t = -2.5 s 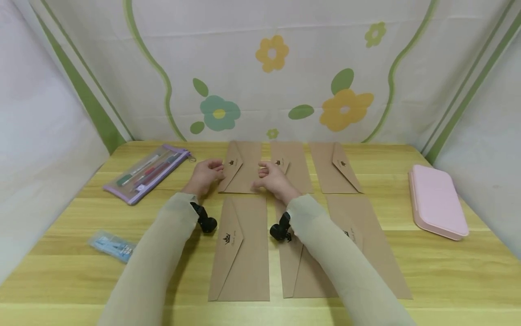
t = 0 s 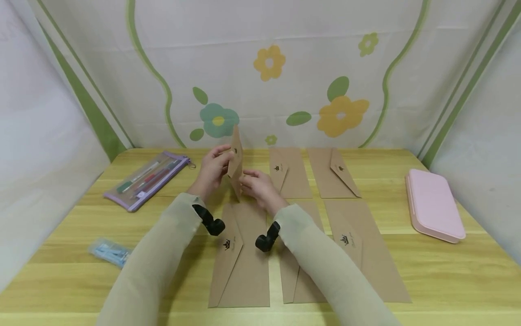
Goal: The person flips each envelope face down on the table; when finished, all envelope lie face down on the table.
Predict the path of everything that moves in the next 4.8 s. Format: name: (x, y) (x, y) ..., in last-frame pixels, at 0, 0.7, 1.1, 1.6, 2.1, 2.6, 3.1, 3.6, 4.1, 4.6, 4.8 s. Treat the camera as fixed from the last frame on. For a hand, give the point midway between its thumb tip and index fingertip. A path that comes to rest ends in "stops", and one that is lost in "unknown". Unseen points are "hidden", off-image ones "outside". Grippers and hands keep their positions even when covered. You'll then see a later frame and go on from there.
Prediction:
brown kraft envelope: (235, 163) (239, 160) (240, 157) (243, 158) (241, 160) (241, 160) (241, 157) (241, 160) (242, 172) stops
left hand: (231, 148) (236, 149) (238, 149) (239, 150) (244, 152) (237, 156) (220, 164) (223, 163) (224, 172) (226, 175) (228, 179)
right hand: (241, 175) (232, 163) (232, 167) (238, 169) (252, 167) (265, 166) (266, 168) (263, 174) (256, 189) stops

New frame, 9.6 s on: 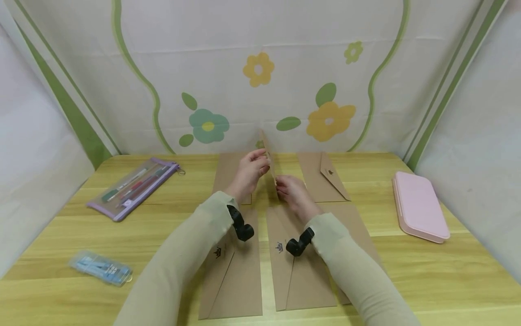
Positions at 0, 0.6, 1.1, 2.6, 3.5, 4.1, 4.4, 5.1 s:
brown kraft envelope: (270, 167) (271, 167) (271, 166) (276, 149) (275, 159) (279, 172) (278, 173) (277, 177)
left hand: (268, 154) (271, 154) (272, 155) (261, 162) (258, 167) (262, 180) (261, 188) (264, 184)
right hand: (276, 178) (275, 165) (271, 172) (302, 163) (297, 180) (299, 191) stops

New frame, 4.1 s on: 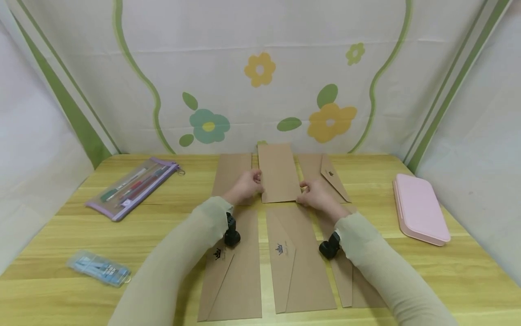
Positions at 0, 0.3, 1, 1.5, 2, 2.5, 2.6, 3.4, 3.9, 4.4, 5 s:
left hand: (262, 181) (262, 189) (264, 185) (277, 170) (297, 172) (307, 180) (307, 181) (311, 184) (310, 183) (312, 175) (312, 169)
right hand: (299, 193) (298, 195) (297, 196) (316, 182) (336, 181) (348, 185) (349, 186) (346, 187) (346, 187) (341, 186) (334, 186)

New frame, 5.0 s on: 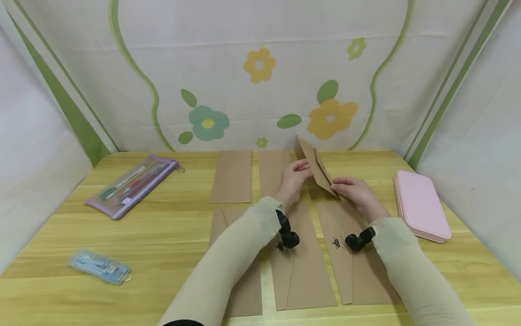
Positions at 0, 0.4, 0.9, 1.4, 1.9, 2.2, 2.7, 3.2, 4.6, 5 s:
brown kraft envelope: (317, 168) (314, 166) (310, 163) (313, 165) (314, 163) (315, 162) (317, 158) (325, 153) (323, 162) (322, 171)
left hand: (312, 166) (312, 163) (315, 159) (318, 158) (320, 158) (322, 157) (329, 161) (321, 167) (310, 175) (310, 184)
right hand: (334, 184) (330, 183) (323, 180) (323, 169) (321, 173) (326, 174) (340, 171) (358, 166) (349, 182) (347, 189)

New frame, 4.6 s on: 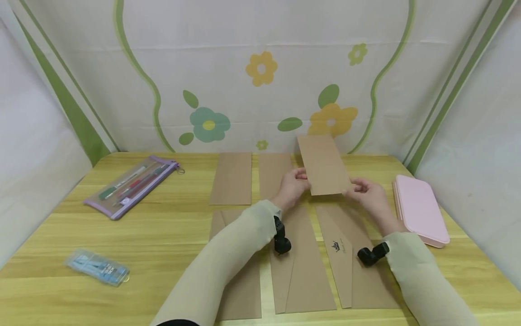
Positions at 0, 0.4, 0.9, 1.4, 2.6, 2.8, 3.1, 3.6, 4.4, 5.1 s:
brown kraft envelope: (323, 165) (323, 174) (322, 176) stops
brown kraft envelope: (246, 282) (246, 282) (246, 282) (246, 282) (246, 282) (246, 282) (246, 282) (246, 282) (229, 261) (222, 256)
left hand: (310, 178) (310, 187) (310, 189) (310, 188) (254, 203) (232, 213) (211, 224) (210, 234) (208, 234) (208, 221)
right hand: (349, 186) (347, 193) (347, 196) (346, 198) (294, 214) (280, 229) (268, 242) (261, 248) (260, 247) (245, 248)

